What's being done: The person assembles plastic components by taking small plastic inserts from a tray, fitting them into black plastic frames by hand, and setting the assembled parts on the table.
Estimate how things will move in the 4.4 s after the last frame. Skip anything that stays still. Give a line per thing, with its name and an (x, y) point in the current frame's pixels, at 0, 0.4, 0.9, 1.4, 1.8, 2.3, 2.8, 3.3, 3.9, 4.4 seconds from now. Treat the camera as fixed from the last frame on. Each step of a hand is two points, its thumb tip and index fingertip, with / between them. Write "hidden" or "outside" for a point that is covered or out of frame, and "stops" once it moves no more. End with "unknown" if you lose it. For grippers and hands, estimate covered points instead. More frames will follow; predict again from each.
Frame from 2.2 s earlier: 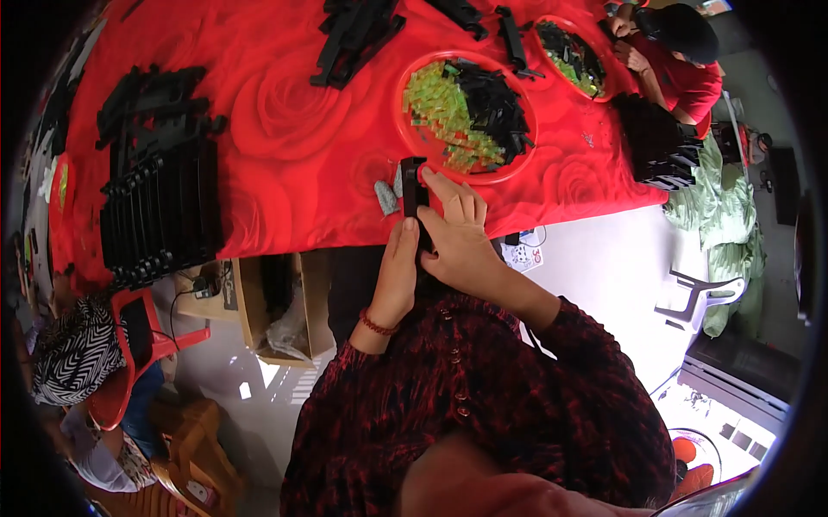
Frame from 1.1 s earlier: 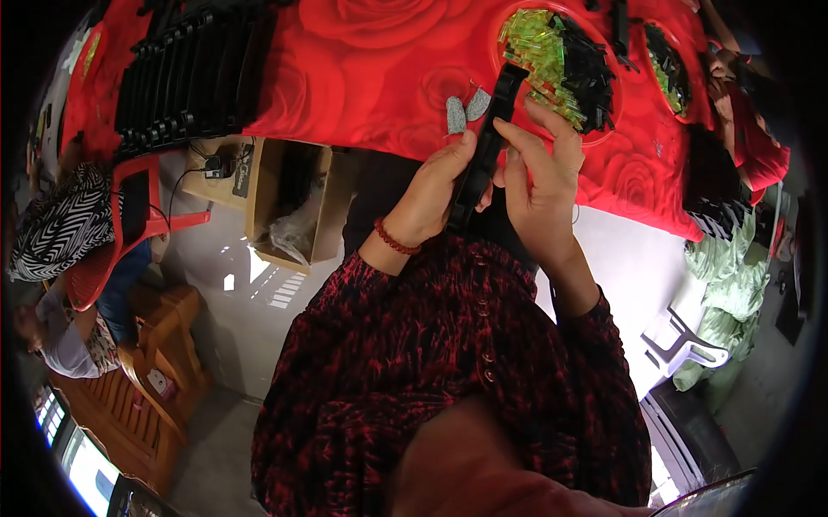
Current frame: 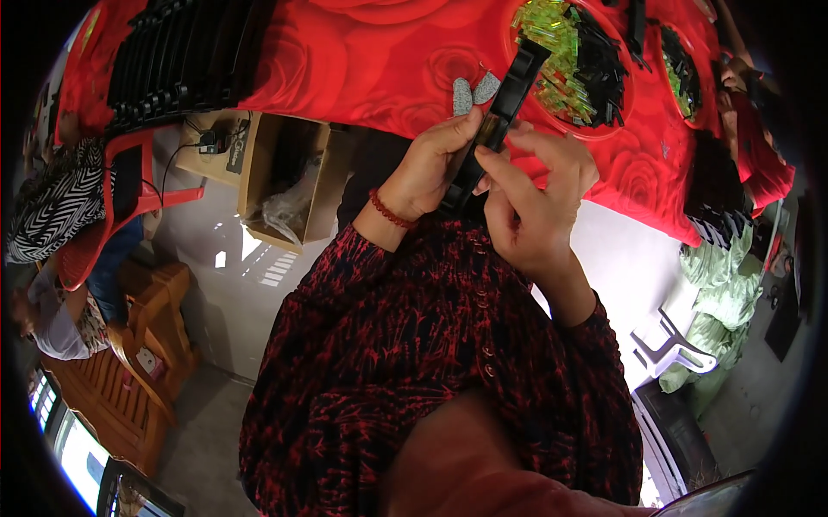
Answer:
long black plastic frame: (494, 127) (495, 126) (500, 118) (534, 93) (568, 80) (569, 83) (566, 73) (539, 50) (536, 125) (515, 86)
left hand: (469, 103)/(516, 125) (471, 105)/(515, 125) (481, 113)/(517, 132) (512, 75)/(554, 92) (543, 64)/(576, 83) (548, 60)/(580, 91) (539, 57)/(581, 84) (528, 58)/(547, 50) (515, 55)/(560, 80) (499, 57)/(528, 87)
right hand: (502, 185)/(488, 159) (492, 178)/(486, 157) (488, 182)/(475, 161) (532, 153)/(524, 123) (580, 117)/(576, 88) (585, 107)/(599, 78) (568, 120)/(604, 71) (562, 122)/(552, 102) (559, 112)/(557, 103) (549, 110)/(555, 82)

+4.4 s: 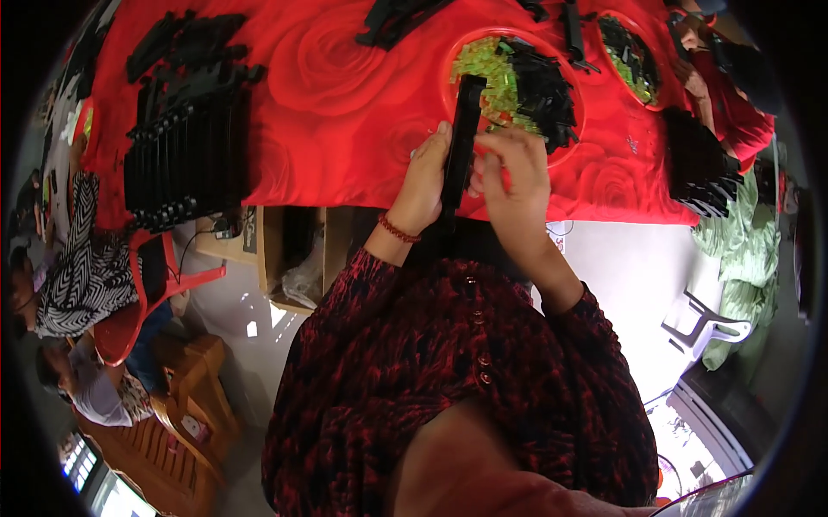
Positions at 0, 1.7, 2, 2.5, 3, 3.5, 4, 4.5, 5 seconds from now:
long black plastic frame: (461, 145) (462, 151) (462, 152) (385, 143) (391, 153) (406, 153) (407, 146) (412, 144) (415, 148)
small grey cloth-wrapped pin tool: hidden hidden hidden (438, 151) (429, 158) (409, 148) (415, 148) stops
left hand: (439, 124)/(473, 142) (446, 130)/(465, 155) (447, 131)/(465, 155) (359, 121)/(404, 128) (365, 132)/(409, 139) (386, 131)/(415, 145) (388, 131)/(413, 143) (397, 132)/(419, 146) (399, 133)/(421, 149)
right hand: (490, 162)/(487, 137) (483, 141)/(476, 127) (473, 151)/(473, 145) (456, 157)/(446, 150) (431, 151)/(429, 135) (414, 139)/(414, 131) (418, 151)/(418, 144) (416, 145)/(422, 140) (421, 140)/(421, 143)

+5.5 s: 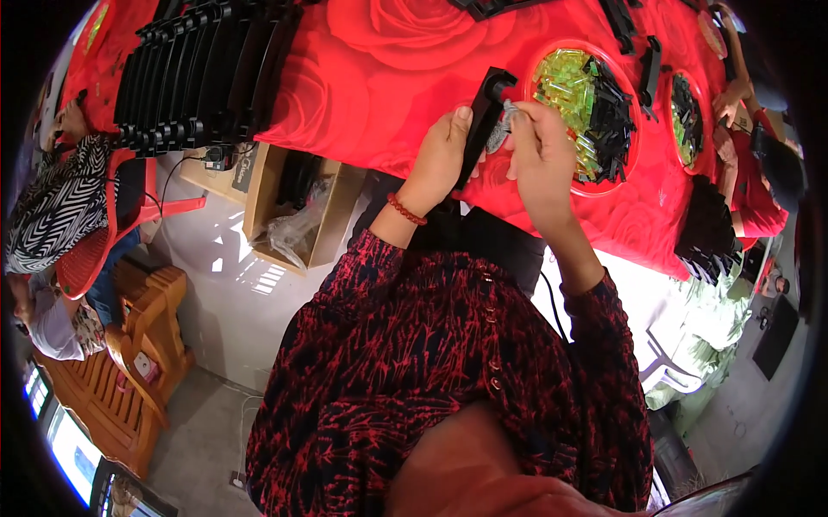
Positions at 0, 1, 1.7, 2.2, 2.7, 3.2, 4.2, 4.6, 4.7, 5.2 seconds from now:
long black plastic frame: (479, 129) (485, 133) (477, 127) (495, 142) (521, 175) (529, 171) (528, 172) (527, 173) (524, 174) (517, 195)
small grey cloth-wrapped pin tool: (508, 115) (492, 143) (513, 163) (509, 162) (504, 161) (498, 159) stops
left hand: (465, 106)/(478, 137) (472, 116)/(478, 143) (459, 99)/(488, 126) (474, 104)/(519, 137) (513, 134)/(544, 175) (526, 196)/(531, 161) (518, 188)/(519, 167) (518, 188)/(518, 170) (517, 188)/(516, 170) (515, 200)/(527, 192)
right hand: (515, 119)/(509, 115) (496, 131)/(497, 132) (519, 159)/(507, 155) (535, 157)/(532, 135) (559, 125)/(567, 90) (568, 129)/(565, 101) (558, 131)/(560, 107) (554, 132)/(555, 109) (553, 133)/(553, 109) (552, 134)/(548, 126)

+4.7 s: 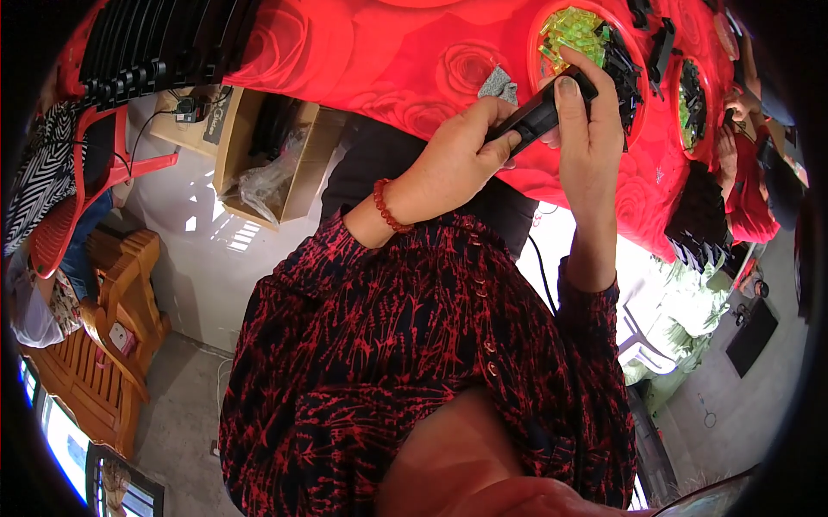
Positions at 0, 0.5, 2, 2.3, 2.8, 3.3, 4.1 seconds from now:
long black plastic frame: (525, 125) (515, 148) (533, 133) (529, 126) (517, 99) (471, 75) (508, 73)
left hand: (516, 140)/(515, 122) (513, 153)/(525, 147) (497, 153)/(498, 133) (489, 143)/(495, 110) (485, 114)/(437, 77) (466, 86)/(468, 71) (504, 104)/(505, 75)
right hand: (565, 83)/(565, 60) (560, 87)/(555, 79) (597, 98)/(597, 75) (597, 101)/(599, 80) (600, 116)/(606, 100) (536, 127)/(538, 111) (506, 130)/(501, 102)

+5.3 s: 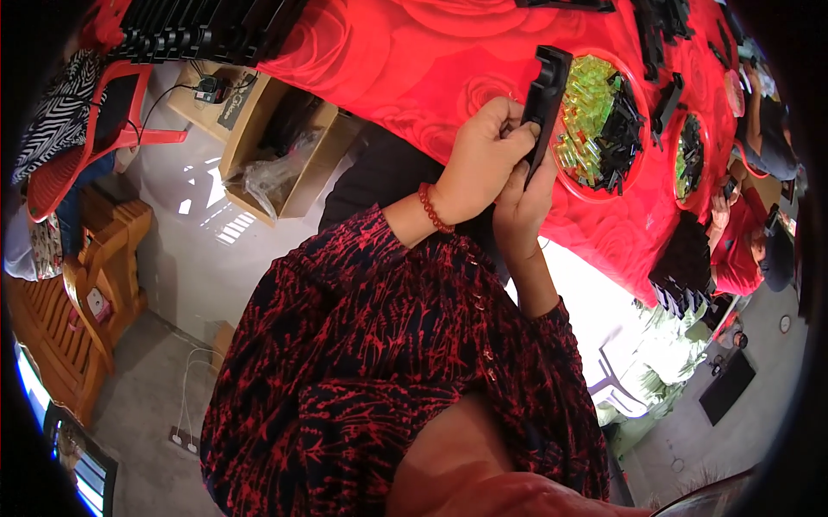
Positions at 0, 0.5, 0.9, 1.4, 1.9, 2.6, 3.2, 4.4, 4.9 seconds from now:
long black plastic frame: (540, 116) (524, 118) (496, 119) (490, 122) (490, 126) (522, 161) (533, 168) (536, 172) (537, 173)
left hand: (532, 129)/(531, 130) (498, 76)/(542, 94) (488, 66)/(532, 94) (484, 75)/(525, 99) (497, 80)/(528, 101) (530, 152)/(535, 154) (528, 166)/(528, 175) (527, 181)/(532, 184) (519, 191)/(519, 160)
right hand: (521, 162)/(535, 133) (519, 156)/(514, 131) (526, 144)/(558, 115) (523, 124)/(539, 83) (509, 129)/(521, 79) (599, 106)/(569, 88) (612, 122)/(580, 96) (612, 138)/(581, 116) (603, 135)/(571, 111)

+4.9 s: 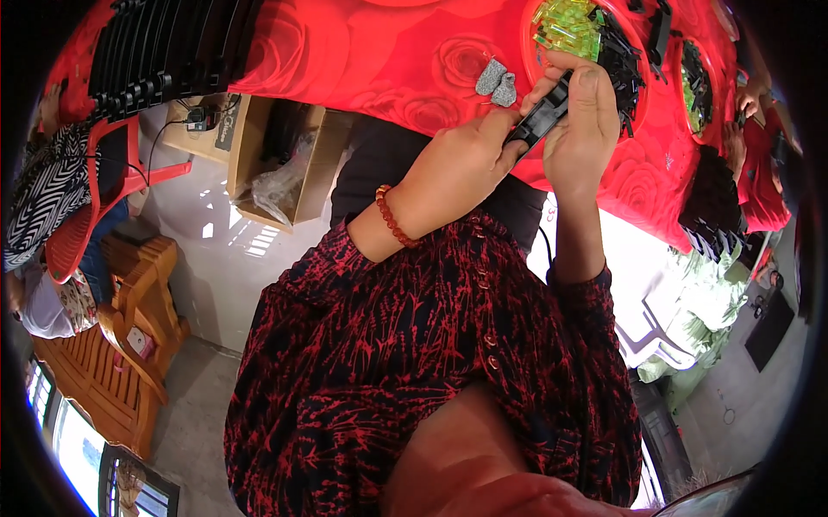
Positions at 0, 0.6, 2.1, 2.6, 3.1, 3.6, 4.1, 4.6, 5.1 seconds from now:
long black plastic frame: (530, 129) (522, 147) (475, 88) (492, 98) (497, 81) (486, 74) (485, 75) (479, 78) (490, 90)
left hand: (517, 152)/(510, 119) (503, 113)/(530, 145) (463, 76)/(477, 102) (474, 70)/(497, 78) (479, 100)/(496, 58) (456, 72)/(487, 53) (455, 70)/(486, 56) (446, 66)/(485, 62) (442, 61)/(484, 62)
right hand: (590, 74)/(550, 56) (592, 67)/(554, 53) (482, 96)/(487, 98) (509, 88)/(509, 89) (535, 78)/(526, 83) (533, 94)/(535, 98) (536, 95)/(539, 97) (524, 110)/(531, 109) (552, 98)/(539, 101)

